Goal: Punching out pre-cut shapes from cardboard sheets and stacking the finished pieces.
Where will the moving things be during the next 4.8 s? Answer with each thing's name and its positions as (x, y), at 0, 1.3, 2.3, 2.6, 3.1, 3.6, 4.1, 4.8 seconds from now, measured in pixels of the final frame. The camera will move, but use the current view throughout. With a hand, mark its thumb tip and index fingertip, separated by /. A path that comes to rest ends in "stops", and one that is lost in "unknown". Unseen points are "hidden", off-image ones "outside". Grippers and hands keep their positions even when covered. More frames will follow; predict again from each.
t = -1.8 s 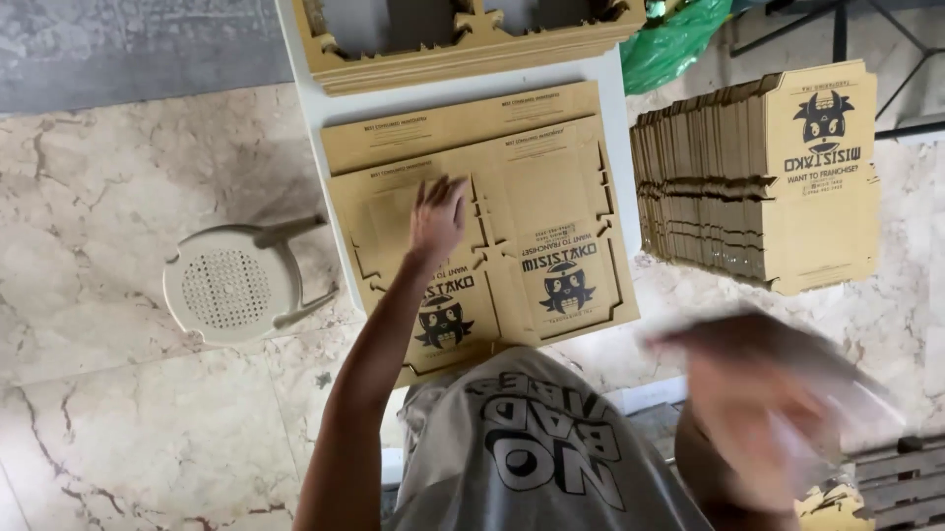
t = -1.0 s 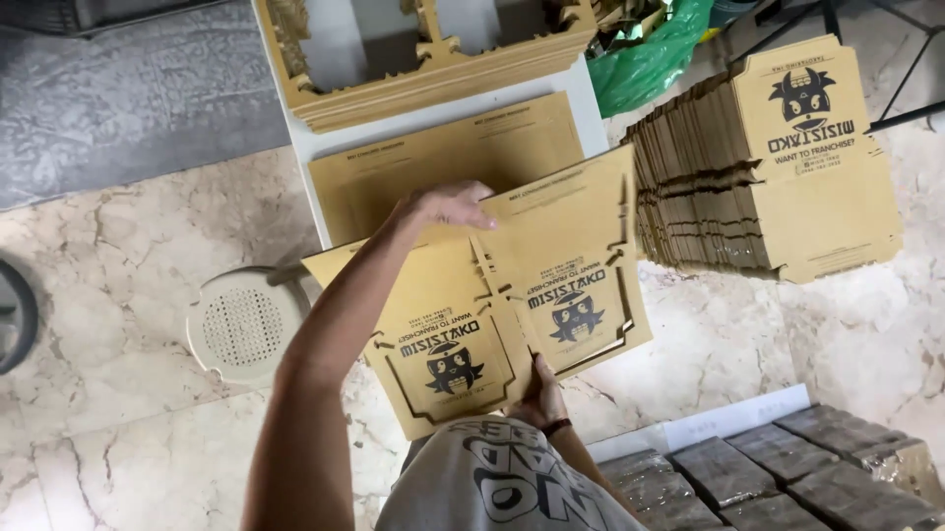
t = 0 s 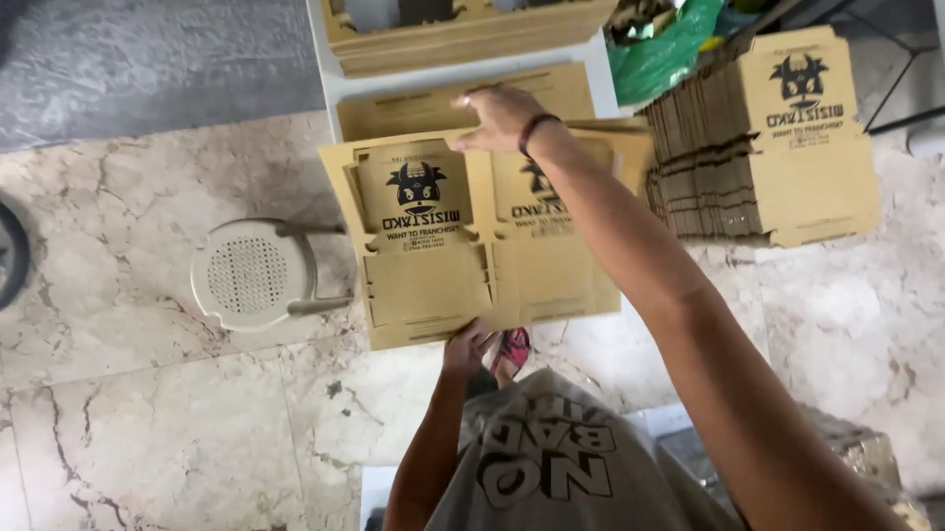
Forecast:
die-cut cardboard sheet frame: (487, 236) (481, 194) (474, 189) (471, 191) (473, 194) (477, 186) (486, 187) (481, 202)
left hand: (483, 316)/(482, 322) (611, 254)/(584, 200) (592, 264)/(591, 203) (579, 256)/(589, 205) (597, 263)/(599, 208) (591, 256)/(594, 214) (559, 256)/(586, 233) (532, 257)/(573, 269)
right hand: (468, 165)/(488, 136) (610, 267)/(610, 273) (603, 262)/(606, 263) (607, 260)/(610, 259) (599, 254)/(618, 265) (610, 250)/(628, 261) (586, 274)/(576, 290) (556, 274)/(543, 298)

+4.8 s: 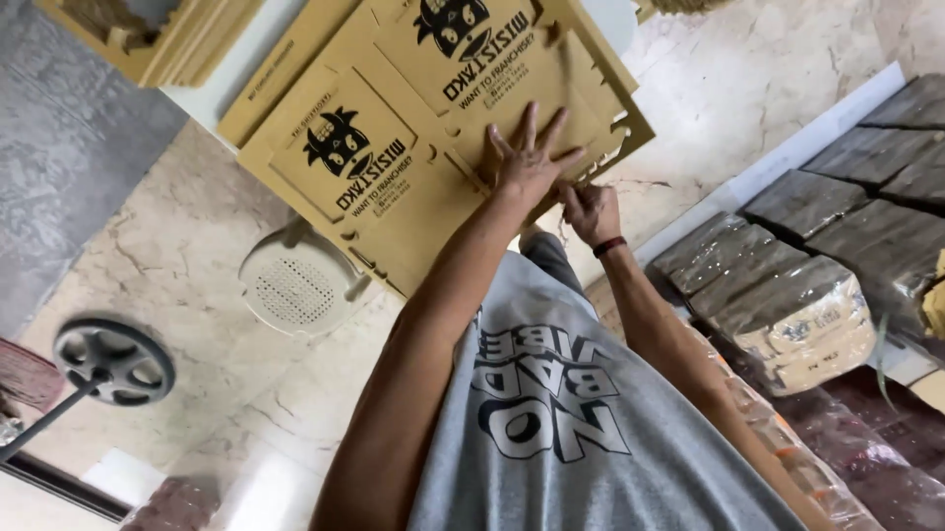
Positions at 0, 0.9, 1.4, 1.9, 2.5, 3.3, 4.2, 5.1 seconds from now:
die-cut cardboard sheet frame: (440, 136) (470, 144) (468, 136) (466, 134) (468, 126) (452, 119) (454, 139) (453, 150)
left hand: (528, 166)/(581, 150) (535, 169)/(573, 122) (519, 156)/(575, 119) (523, 157)/(577, 117) (527, 173)/(572, 125) (616, 145)/(608, 102) (612, 184)/(592, 155) (633, 146)/(632, 95)
right hand: (563, 178)/(562, 211) (532, 210)/(534, 230) (538, 193)/(536, 210) (542, 185)/(542, 208) (544, 199)/(537, 204) (637, 94)/(630, 99) (608, 90)/(608, 91) unknown

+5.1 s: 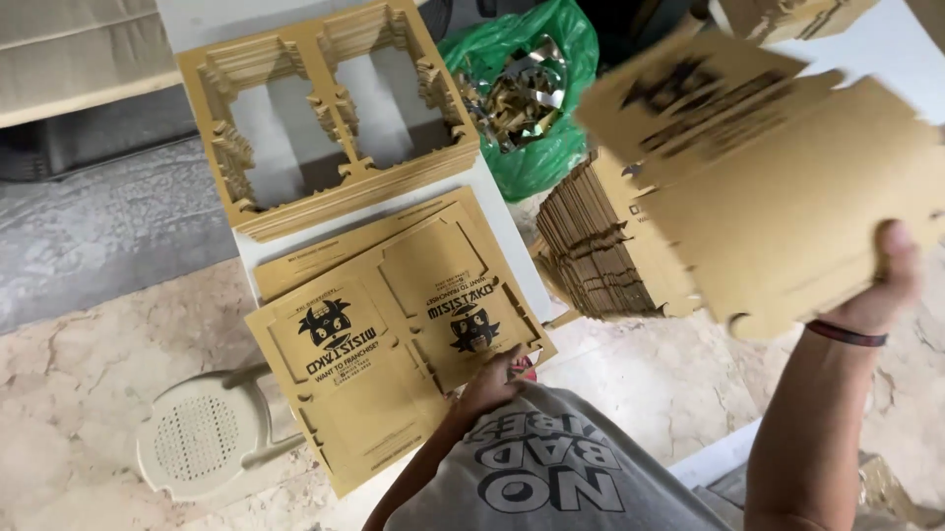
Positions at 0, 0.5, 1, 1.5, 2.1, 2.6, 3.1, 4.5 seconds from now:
printed cardboard box cutouts: (768, 177) (679, 227) (675, 222) (671, 222) hidden hidden hidden hidden
left hand: (523, 383)/(527, 348) (388, 456)/(347, 465) (348, 475)/(313, 497) (328, 472)/(306, 462) (329, 468)/(303, 457) (426, 402)/(376, 358) (403, 395)/(391, 352) (400, 402)/(392, 353)
right hand: (863, 233)/(857, 169) (728, 269)/(725, 266) (734, 269)/(733, 302) (515, 378)/(512, 388) (440, 408)/(432, 403) (428, 407)/(437, 425) (429, 406)/(433, 411) (422, 407)/(421, 417)

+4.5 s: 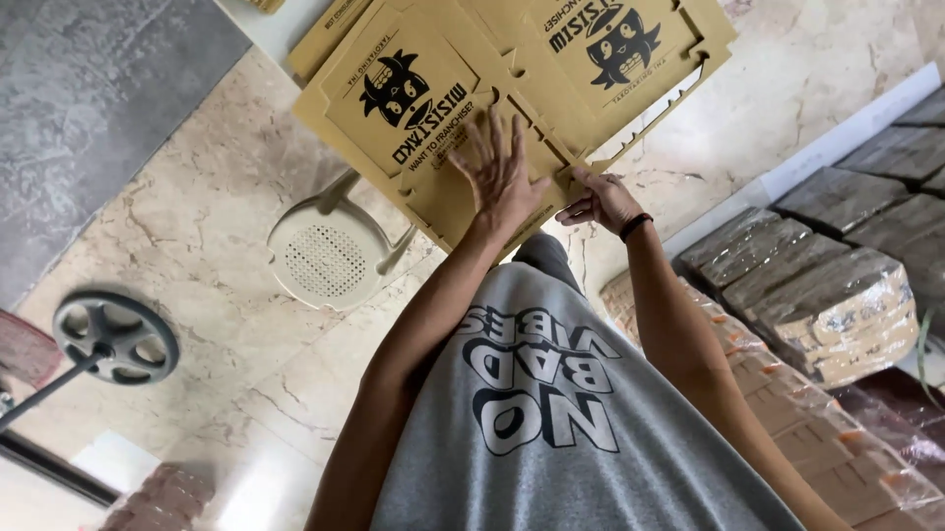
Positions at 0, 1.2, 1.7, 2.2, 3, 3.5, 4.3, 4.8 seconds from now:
die-cut cardboard sheet frame: (511, 83) (518, 82) (501, 94) (492, 101) (496, 97) (508, 87) (507, 67) (519, 63)
left hand: (552, 171)/(525, 111) (516, 202)/(515, 154) (477, 226)/(525, 209) (473, 223)/(529, 197) (487, 226)/(537, 186) (517, 234)/(540, 172) (513, 219)/(526, 156) (563, 233)/(540, 208)
right hand: (577, 169)/(574, 180) (548, 205)/(544, 228) (499, 239)/(503, 265) (502, 252)/(504, 265) (504, 252)/(491, 270) (522, 240)/(508, 257) (523, 240)/(507, 255) (518, 248)/(504, 261)

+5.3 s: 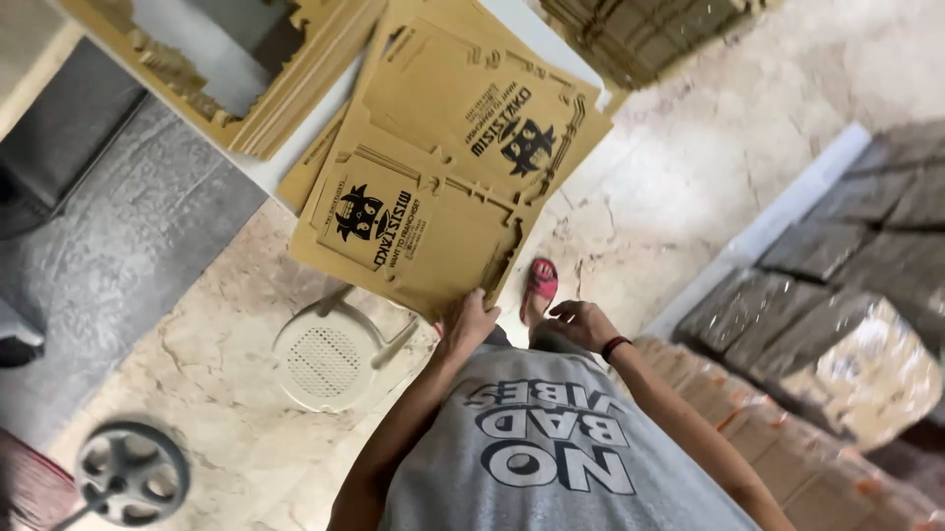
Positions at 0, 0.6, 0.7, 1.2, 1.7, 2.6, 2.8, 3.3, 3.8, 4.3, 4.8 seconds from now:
die-cut cardboard sheet frame: (440, 165) (427, 181) (420, 176) (423, 173) (428, 178) (430, 160) (432, 163) (420, 123) (444, 65) (470, 131) (468, 126)
printed cardboard box cutouts: (413, 236) (399, 242) (400, 239) (395, 228) (403, 229) (425, 178) stops
left hand: (500, 307)/(483, 308) (403, 296)/(349, 276) (395, 288)/(349, 265) (398, 293)/(370, 264) (395, 290)/(372, 264) (392, 290)/(378, 269) (368, 288)/(359, 265) (306, 311)/(307, 269) (270, 293)/(217, 257) (407, 251)/(395, 222) (421, 250)/(387, 202)
right hand: (542, 327)/(546, 320) (571, 103)/(579, 72) (557, 94)/(570, 64) (543, 88)/(542, 48) (506, 61)/(463, 49) (510, 35)/(485, 47) (506, 29)/(482, 28) outside outside (572, 37)/(543, 29) (572, 35)/(542, 25)

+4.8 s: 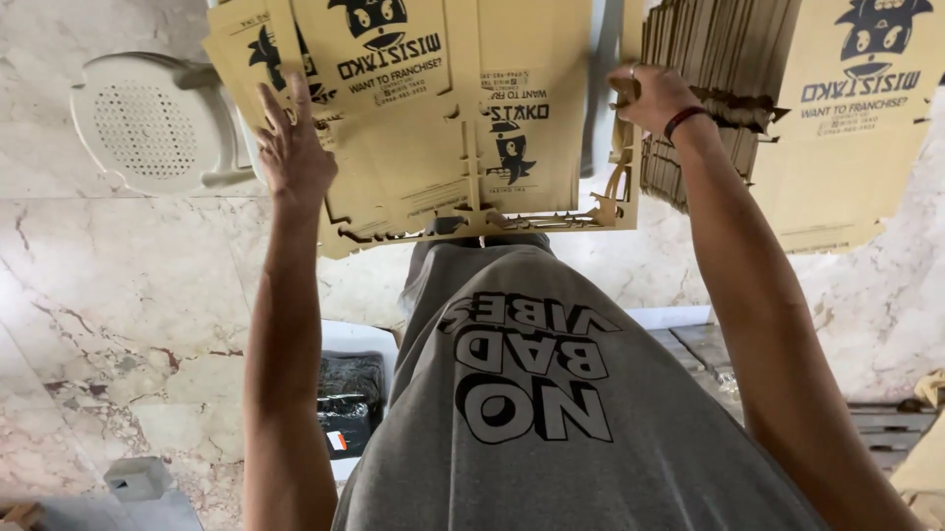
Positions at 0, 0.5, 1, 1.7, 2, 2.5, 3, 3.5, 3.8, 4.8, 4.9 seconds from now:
die-cut cardboard sheet frame: (467, 94) (467, 105) (464, 107) (468, 105) (466, 97) (466, 103) (469, 111) (468, 117) (474, 85) outside outside
left hand: (323, 158)/(325, 82) (624, 198)/(609, 180) (606, 195)/(601, 200) (310, 147)/(302, 64) (303, 148)/(316, 99) (300, 149)/(311, 99) (299, 148)/(316, 97) (276, 123)/(291, 111) (196, 123)/(235, 67) outside outside
right hand: (619, 118)/(610, 77) (626, 119)/(610, 83) (622, 128)/(607, 88) (620, 114)/(603, 88) (620, 119)/(603, 88) (618, 121)/(601, 90) (627, 121)/(607, 84) (672, 100)/(638, 74) (726, 58)/(706, 23) outside outside

